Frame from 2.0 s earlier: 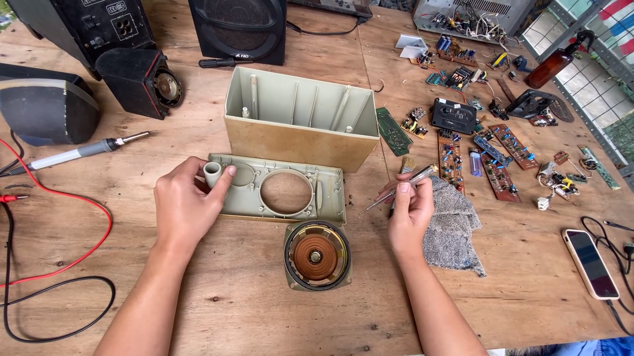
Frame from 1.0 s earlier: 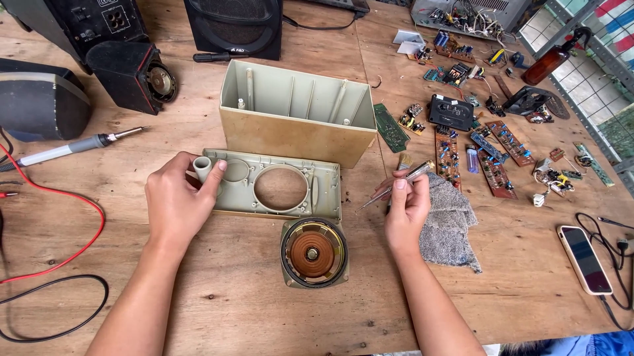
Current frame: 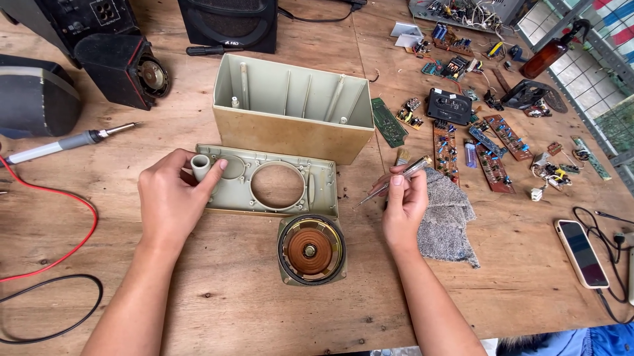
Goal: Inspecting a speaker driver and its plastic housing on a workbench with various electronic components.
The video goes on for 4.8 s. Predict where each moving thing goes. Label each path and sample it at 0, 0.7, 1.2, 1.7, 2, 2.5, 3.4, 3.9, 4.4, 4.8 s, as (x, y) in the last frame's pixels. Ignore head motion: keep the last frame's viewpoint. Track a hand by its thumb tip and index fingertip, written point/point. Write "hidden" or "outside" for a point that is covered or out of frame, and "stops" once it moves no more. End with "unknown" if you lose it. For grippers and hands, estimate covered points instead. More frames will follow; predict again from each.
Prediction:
clear-handled tester screwdriver: (395, 181) (394, 181) (390, 182) (364, 201) (343, 206) (338, 208) (335, 210) (340, 206) stops
left hand: (216, 165)/(201, 167) (223, 163)/(181, 132) (282, 236)/(285, 189) (294, 236)/(298, 197) (289, 217)/(302, 212) stops
right hand: (398, 177)/(393, 169) (397, 176)/(393, 170) (395, 178)/(389, 171) (360, 198)/(353, 188) (334, 207)/(331, 197) (330, 209)/(325, 200) (329, 212)/(327, 201) (331, 210)/(328, 199) (334, 207)/(332, 196) (331, 209)/(327, 197)

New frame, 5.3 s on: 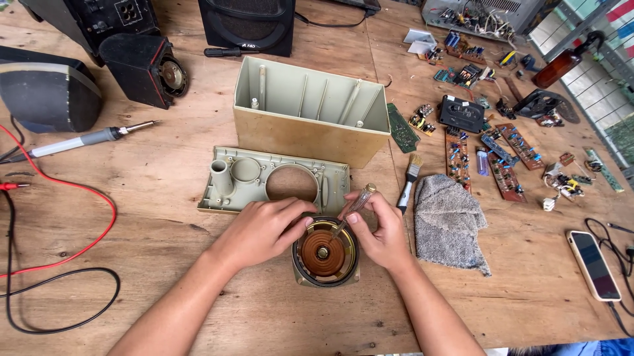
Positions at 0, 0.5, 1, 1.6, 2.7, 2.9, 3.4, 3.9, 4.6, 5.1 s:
right hand: (349, 212)/(344, 197) (349, 214)/(344, 198) (349, 214)/(345, 199) (349, 214)/(345, 199) (348, 215)/(343, 202) (346, 214)/(343, 202) (348, 214)/(346, 205) (352, 213)/(357, 186) (364, 211)/(364, 196) (361, 210)/(364, 197)

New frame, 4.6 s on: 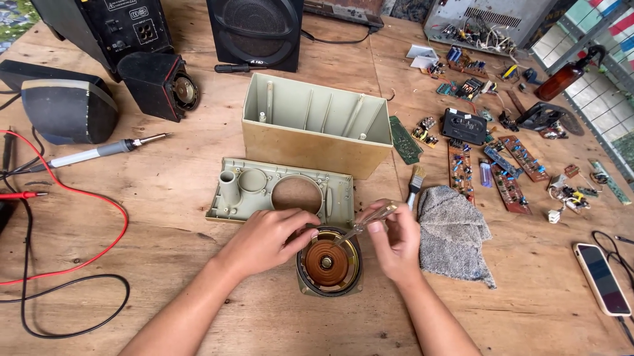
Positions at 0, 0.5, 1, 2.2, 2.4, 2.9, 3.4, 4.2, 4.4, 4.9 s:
right hand: (368, 222)/(368, 206) (365, 221)/(368, 208) (358, 220)/(358, 208) (354, 222)/(356, 216) (354, 219)/(355, 212) (365, 216)/(368, 205) (361, 215)/(361, 202) (369, 213)/(371, 200) (359, 216)/(359, 201) (358, 218)/(360, 202)

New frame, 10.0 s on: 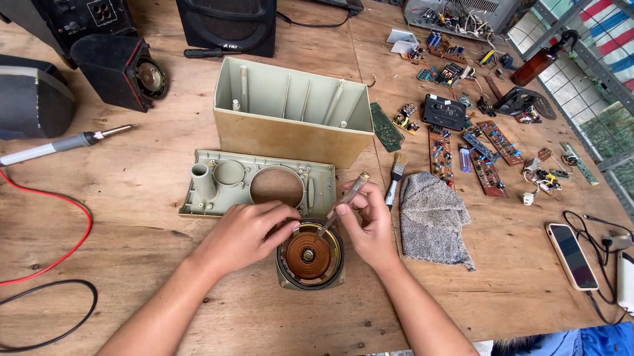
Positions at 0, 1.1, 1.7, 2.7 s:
clear-handled tester screwdriver: (343, 205) (338, 208) (336, 205) (329, 211)
right hand: (334, 206)/(340, 187) (332, 211)/(337, 191) (330, 208)/(338, 194) (320, 216)/(327, 199)

